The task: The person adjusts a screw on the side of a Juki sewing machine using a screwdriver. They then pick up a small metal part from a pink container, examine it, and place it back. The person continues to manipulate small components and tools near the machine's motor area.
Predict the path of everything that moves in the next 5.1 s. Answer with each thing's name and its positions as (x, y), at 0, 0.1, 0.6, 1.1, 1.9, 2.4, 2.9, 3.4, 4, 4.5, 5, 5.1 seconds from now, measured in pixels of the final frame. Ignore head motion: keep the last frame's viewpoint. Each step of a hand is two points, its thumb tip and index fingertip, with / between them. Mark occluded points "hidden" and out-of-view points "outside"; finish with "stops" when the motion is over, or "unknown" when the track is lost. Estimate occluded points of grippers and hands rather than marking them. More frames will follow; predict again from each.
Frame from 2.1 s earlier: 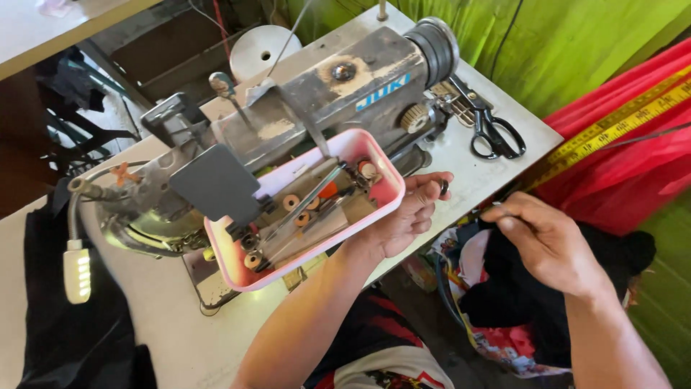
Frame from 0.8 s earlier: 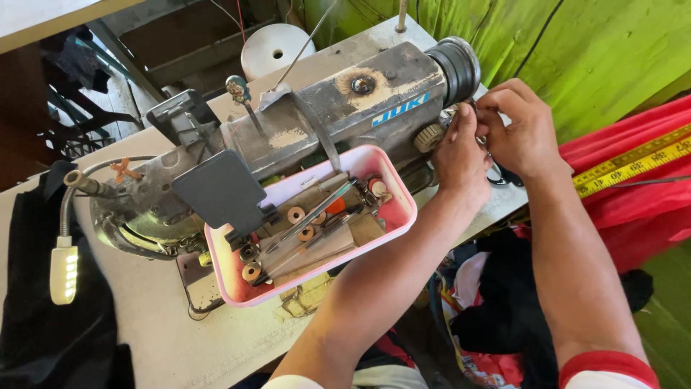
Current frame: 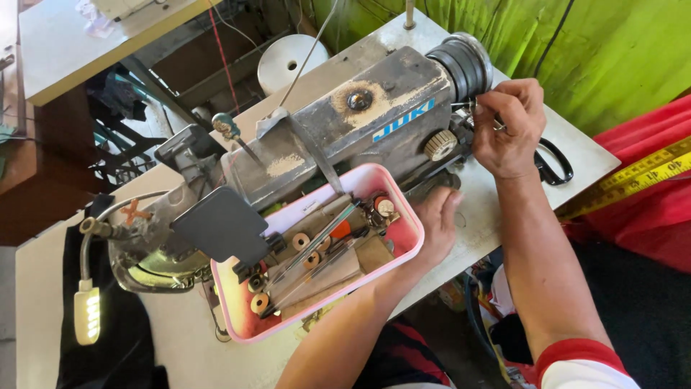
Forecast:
left hand: (457, 192)/(461, 200) (450, 194)/(456, 200) (447, 200)/(449, 203) (451, 204)/(457, 198) (445, 212)/(458, 187) (448, 204)/(454, 180) (449, 203)/(451, 175) (448, 208)/(454, 176) stops

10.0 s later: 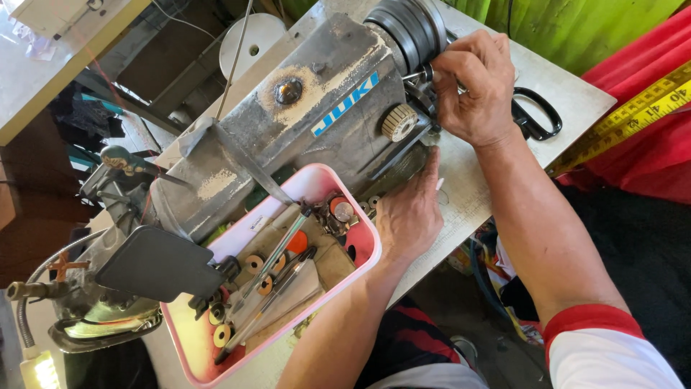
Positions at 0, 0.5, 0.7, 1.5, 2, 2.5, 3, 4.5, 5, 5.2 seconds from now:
metal bobbin with black thread: (428, 72) (428, 72) (428, 72) (430, 70) (447, 82) (533, 207) (473, 340) hidden hidden hidden
small screwdriver: (417, 75) (416, 75) (417, 74) (417, 73) (432, 85) (548, 209) (500, 305) (473, 280) (482, 260) (495, 227)
left hand: (430, 190)/(433, 148) (430, 189)/(432, 147) (430, 191)/(432, 147) (430, 191)/(433, 148) (444, 185)/(439, 147) (475, 307)/(480, 266) (497, 353)/(486, 330) unknown
right hand: (440, 61)/(437, 65) (441, 61)/(438, 64) (441, 63)/(438, 64) (444, 59)/(440, 63) (469, 70)/(459, 77) (567, 194)/(550, 200) (535, 311)/(525, 300) (492, 271)/(485, 272) (498, 244)/(491, 251) (513, 221)/(508, 225)

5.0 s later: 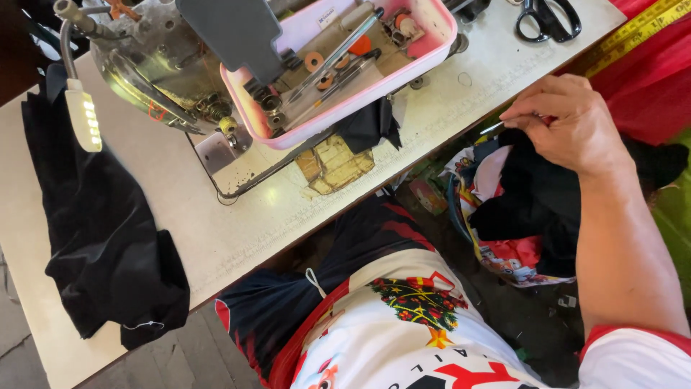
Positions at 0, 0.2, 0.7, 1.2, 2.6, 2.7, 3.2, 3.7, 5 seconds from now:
metal bobbin with black thread: hidden hidden (128, 351) (209, 224) (203, 212) (206, 213) (217, 209) (227, 202) (239, 226)
small screwdriver: (493, 129) (511, 101) (513, 79) (514, 29) hidden hidden hidden hidden hidden
red-handled thread snips: hidden hidden hidden hidden hidden hidden hidden (500, 99) (290, 217)
right hand: (511, 115)/(505, 118) (528, 95)/(524, 96) (485, 79)/(478, 75) (500, 34)/(494, 27) (327, 11)/(332, 10) (272, 52)/(280, 54) (373, 83)/(375, 65) (505, 61)/(503, 71) (293, 227)/(296, 235)

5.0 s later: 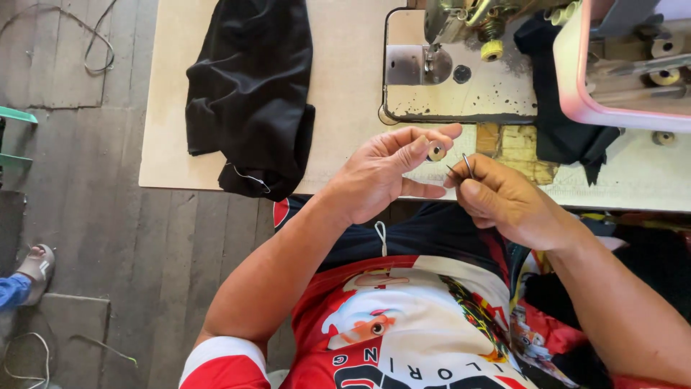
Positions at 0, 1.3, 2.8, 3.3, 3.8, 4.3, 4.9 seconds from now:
metal bobbin with black thread: (436, 151) (449, 145) (453, 156) (457, 156) (453, 155) (576, 97) outside
red-handled thread snips: (464, 173) (475, 169) (478, 168) (482, 168) (483, 179) (562, 231) outside
left hand: (428, 143)/(446, 150) (445, 134)/(463, 129) (451, 148)/(462, 142) (458, 156)/(468, 148) (454, 155)/(464, 148) (583, 102)/(648, 63) outside
right hand: (467, 185)/(450, 192) (463, 180)/(447, 196) (459, 178)/(454, 204) (465, 179)/(455, 203) (467, 186)/(456, 218) (535, 245)/(503, 245) (623, 199)/(612, 190)

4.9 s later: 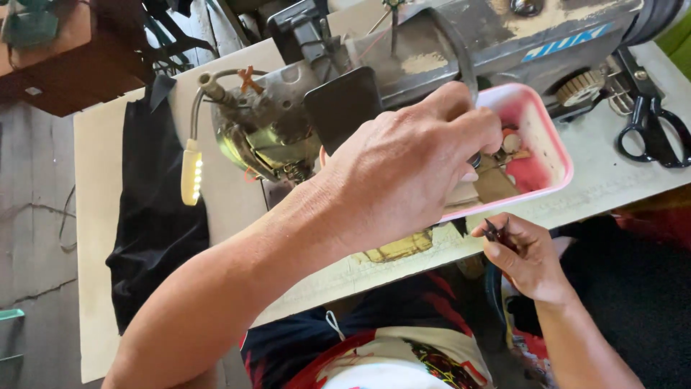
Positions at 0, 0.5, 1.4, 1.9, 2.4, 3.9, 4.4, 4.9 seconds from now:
metal bobbin with black thread: (474, 161) (466, 143) (429, 189) (412, 211) stops
red-handled thread snips: (498, 234) (501, 237) (502, 236) (503, 236) hidden (566, 185) stops
left hand: (469, 180)/(480, 154) (458, 160)/(475, 129) (408, 157)/(417, 155) (397, 217)/(401, 213) (354, 196)/(403, 197) (422, 219)/(460, 215) (456, 255)/(479, 216) (433, 200)/(447, 185)
right hand: (484, 245)/(476, 236) (486, 245)/(481, 229) (487, 240)/(495, 255) (487, 240)/(482, 238) (489, 240)/(513, 254) (474, 291)/(474, 274) (458, 286)/(473, 277) (542, 289)/(543, 292)

